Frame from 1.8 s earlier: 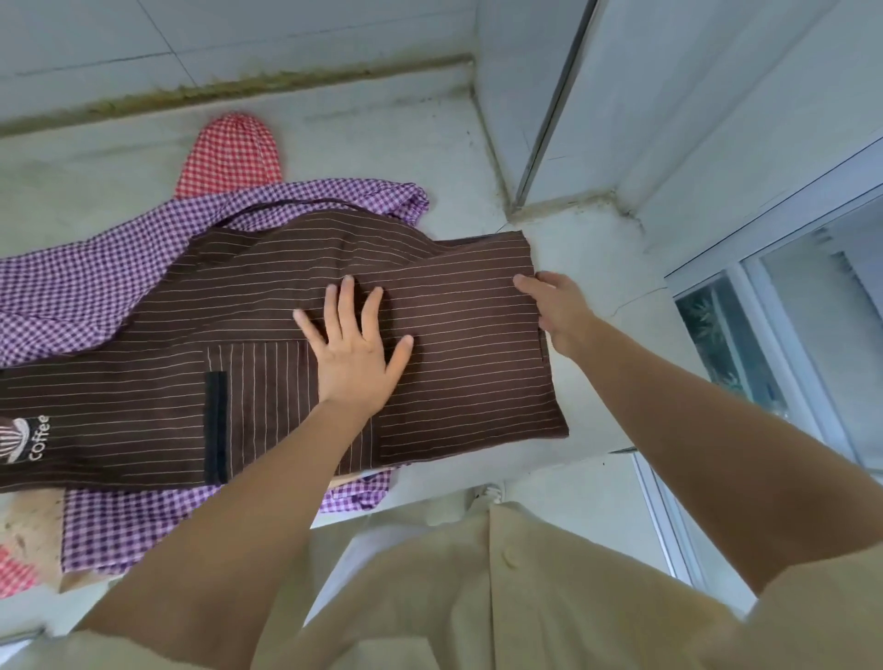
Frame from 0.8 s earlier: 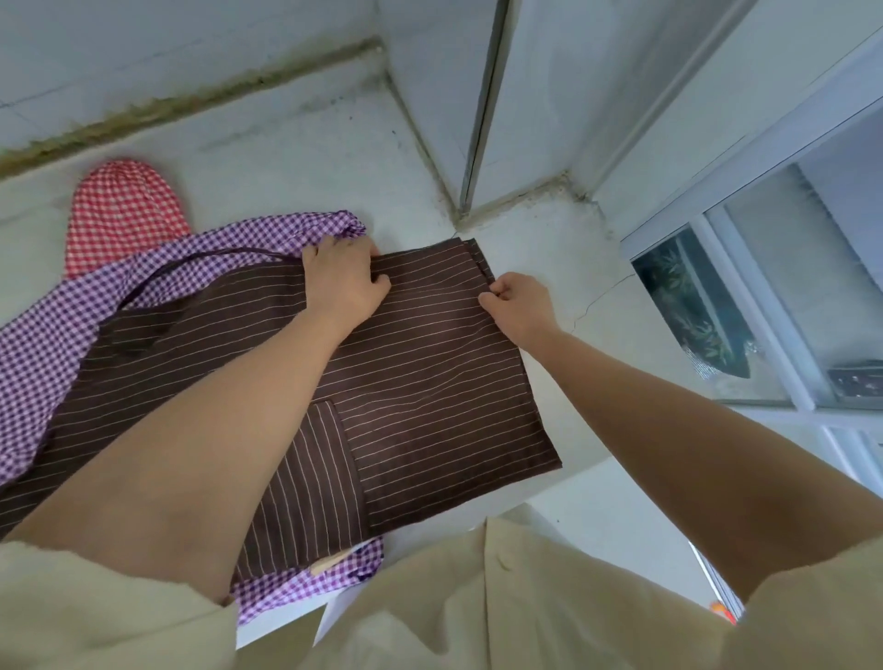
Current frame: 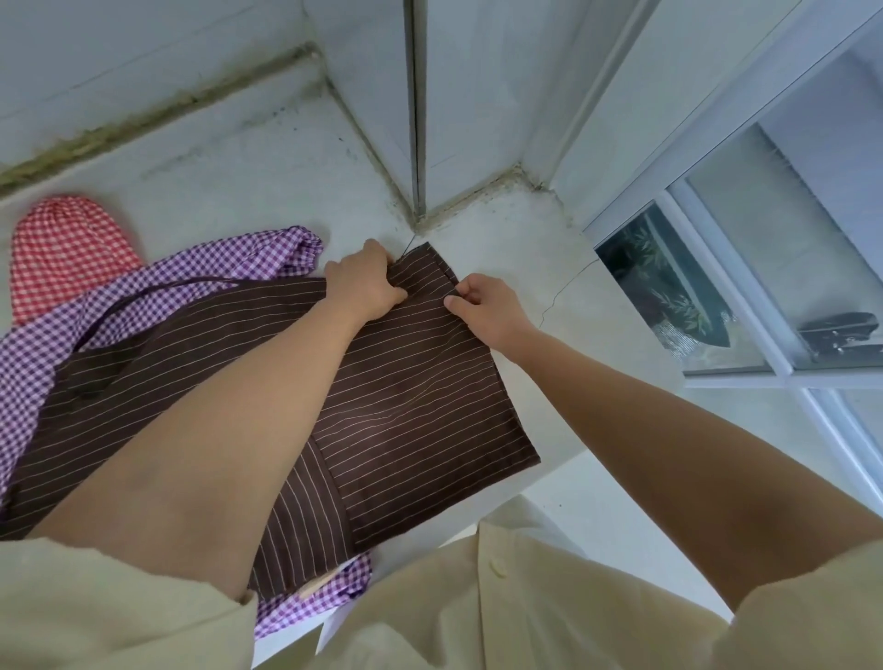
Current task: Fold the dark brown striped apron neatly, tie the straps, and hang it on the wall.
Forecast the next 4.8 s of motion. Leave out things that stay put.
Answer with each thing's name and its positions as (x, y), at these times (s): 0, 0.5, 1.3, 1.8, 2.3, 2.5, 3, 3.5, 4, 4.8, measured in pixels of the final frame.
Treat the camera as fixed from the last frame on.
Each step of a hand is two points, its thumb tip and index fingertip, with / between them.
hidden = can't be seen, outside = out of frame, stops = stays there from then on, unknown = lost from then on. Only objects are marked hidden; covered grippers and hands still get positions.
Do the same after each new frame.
dark brown striped apron: (345, 414) (373, 388) (246, 442) (247, 438) (223, 450) (213, 449) (199, 447) (229, 440) (230, 443) (237, 462)
left hand: (406, 286)/(386, 256) (398, 223)/(382, 221) (292, 395)/(246, 363) (268, 416)/(242, 390) (88, 357)/(79, 370) (122, 341)/(125, 347) (43, 334)/(31, 334) (178, 410)/(140, 373) (302, 468)/(271, 421) (302, 530)/(260, 496)
right hand: (445, 293)/(452, 297) (519, 417)/(512, 404) (354, 391)/(339, 345) (342, 353)/(343, 298) (306, 357)/(304, 304) (227, 372)/(212, 311) (216, 367)/(212, 310) (411, 342)/(440, 303) (393, 420)/(402, 371) (470, 423)/(474, 375)

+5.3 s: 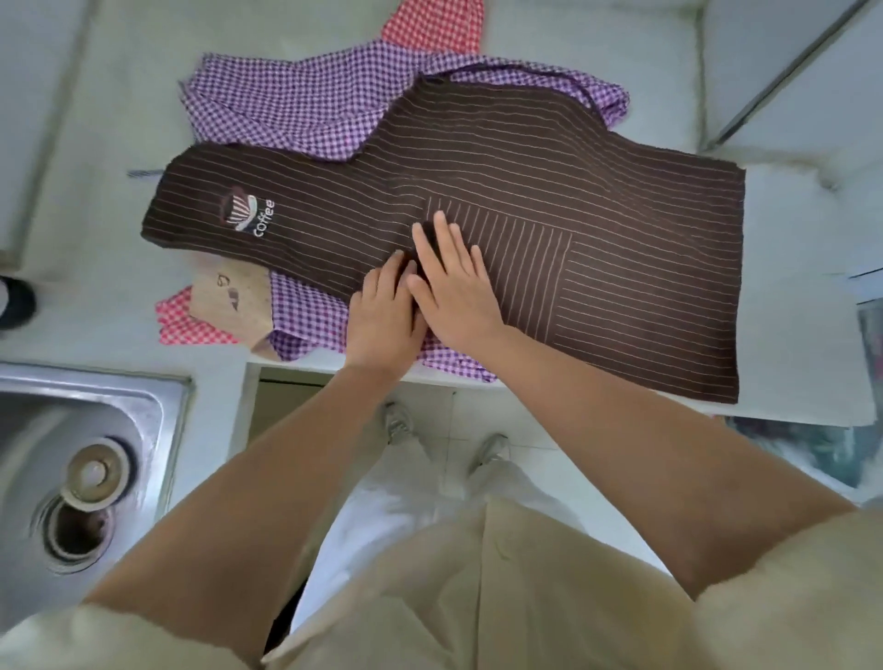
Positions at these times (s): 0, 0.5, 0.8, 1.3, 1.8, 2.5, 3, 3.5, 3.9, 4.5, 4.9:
dark brown striped apron: (462, 221) (456, 220) (451, 220) (537, 234) (575, 233) (613, 253) (615, 259) (619, 259) (620, 254) (616, 256) (630, 260)
left hand: (420, 299)/(405, 258) (257, 237)/(229, 279) (254, 198)/(222, 207) (526, 236)/(518, 221) (605, 297)/(606, 251) (603, 318)/(604, 261) (607, 334)/(606, 270) (611, 333)/(604, 270) (614, 318)/(609, 267) (599, 329)/(596, 275) (514, 306)/(499, 249)
right hand: (417, 272)/(423, 226) (400, 282)/(410, 224) (395, 284)/(405, 226) (591, 217)/(516, 232) (659, 257)/(647, 261) (755, 349)/(735, 353) (744, 338)/(741, 340) (752, 322)/(761, 333) (689, 326)/(719, 292) (667, 326)/(694, 281) (599, 343)/(604, 298)

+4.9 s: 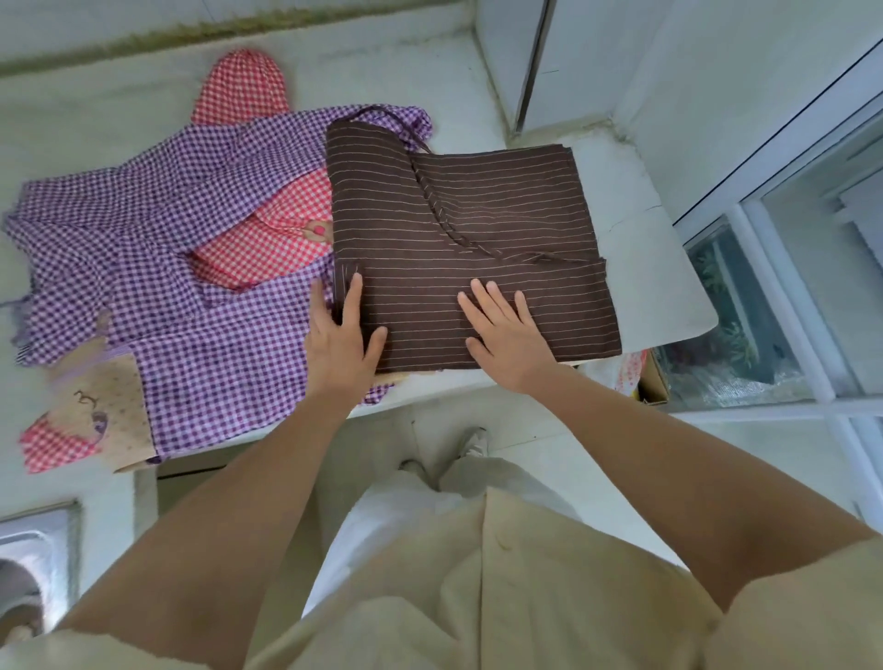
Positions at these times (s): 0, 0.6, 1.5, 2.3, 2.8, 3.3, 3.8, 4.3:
dark brown striped apron: (466, 251) (484, 261) (407, 260) (416, 271) (414, 264) (433, 247) (444, 246) (437, 259)
left hand: (380, 324)/(348, 278) (442, 361)/(438, 356) (318, 342)/(310, 352) (301, 382)/(320, 327) (339, 415)/(349, 329) (334, 249)/(341, 244) (352, 274)/(352, 286) (346, 277)/(339, 309)
right hand: (470, 332)/(462, 291) (488, 371)/(452, 331) (513, 339)/(469, 324) (513, 330)/(499, 316) (538, 295)/(525, 282) (551, 262)/(539, 260) (560, 236)/(550, 237) (550, 226)/(548, 239)

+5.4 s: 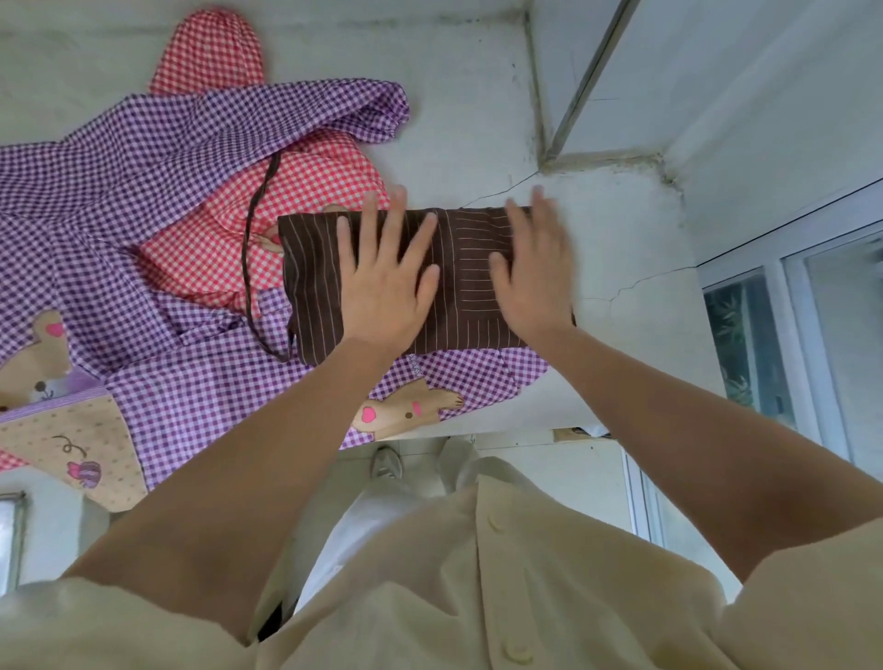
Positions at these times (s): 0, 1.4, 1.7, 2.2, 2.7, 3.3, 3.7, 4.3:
dark brown striped apron: (435, 280) (424, 288) (426, 288) (420, 294) (425, 281) (412, 296) (413, 306) (426, 339)
left hand: (432, 262)/(425, 215) (299, 346)/(285, 349) (319, 364)/(314, 362) (307, 358)/(297, 322) (368, 356)/(349, 319) (329, 307)/(321, 275) (355, 322)/(324, 342) (372, 340)/(373, 333)
right hand: (499, 248)/(516, 199) (416, 302)/(412, 254) (405, 333)/(407, 287) (407, 340)/(405, 297) (446, 274)/(433, 235) (443, 287)/(470, 253) (435, 271)/(461, 262) (448, 309)/(444, 319)

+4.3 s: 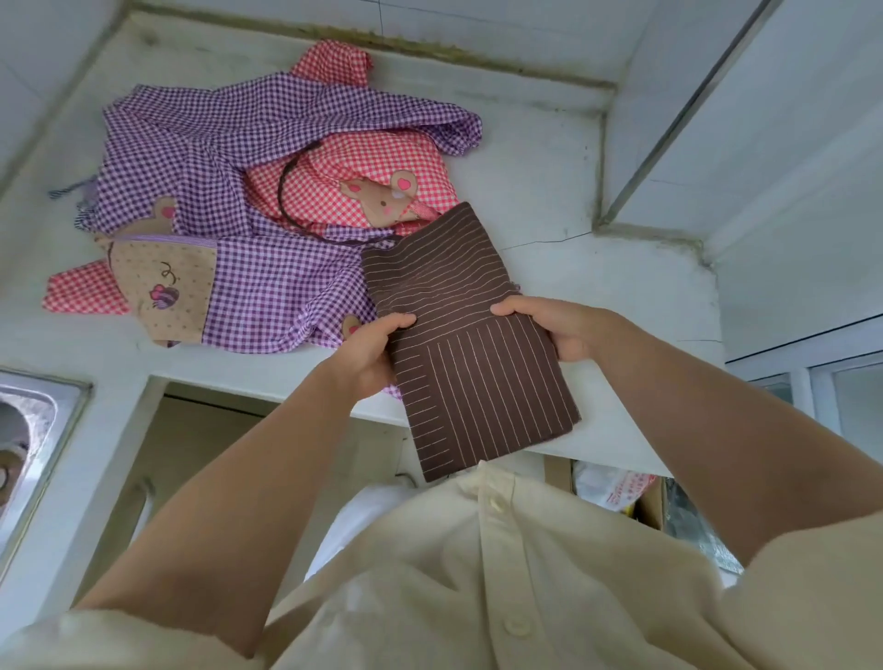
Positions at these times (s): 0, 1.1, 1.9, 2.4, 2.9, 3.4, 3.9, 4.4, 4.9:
dark brown striped apron: (466, 338) (471, 272) (477, 297) (473, 298) (469, 296) (476, 302) (459, 316) stops
left hand: (420, 327)/(420, 324) (433, 308)/(425, 298) (428, 306)/(428, 301) (432, 274)/(430, 280) (399, 273)/(404, 285) (483, 308)/(468, 270) (445, 306)/(454, 284) (450, 313)/(459, 264) (445, 318)/(448, 290)
right hand: (492, 315)/(486, 326) (510, 322)/(510, 303) (523, 319)/(522, 305) (517, 305)/(523, 298) (526, 286)/(533, 297) (513, 280)/(519, 300) (491, 313)/(507, 330) (492, 303)/(483, 305) (489, 279)/(476, 272)

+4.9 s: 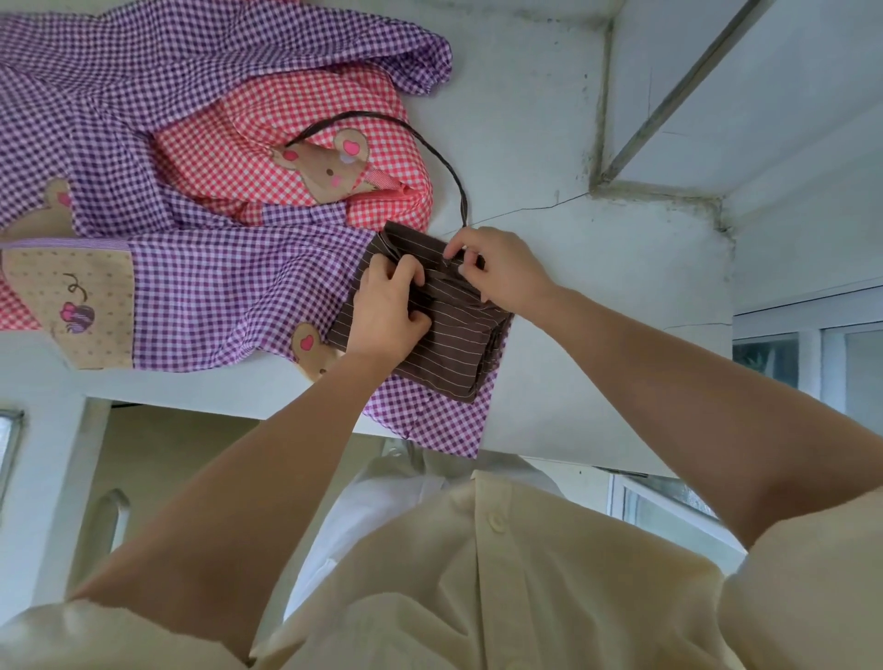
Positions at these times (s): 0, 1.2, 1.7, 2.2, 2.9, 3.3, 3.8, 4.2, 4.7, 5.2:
left hand: (416, 313)/(416, 280) (412, 317)/(411, 287) (414, 315)/(412, 292) (415, 313)/(414, 284) (415, 311)/(413, 298) (416, 317)/(412, 300) (406, 318)/(398, 311) (401, 323)/(392, 315) (398, 318)/(388, 313) (410, 305)/(403, 317)
right hand: (465, 264)/(449, 256) (438, 277)/(425, 264) (447, 282)/(444, 262) (465, 258)/(456, 260) (463, 272)/(453, 260) (485, 212)/(503, 245) (470, 248)/(448, 244) (447, 271)/(437, 287) (451, 289)/(449, 298) (435, 302)/(424, 295)

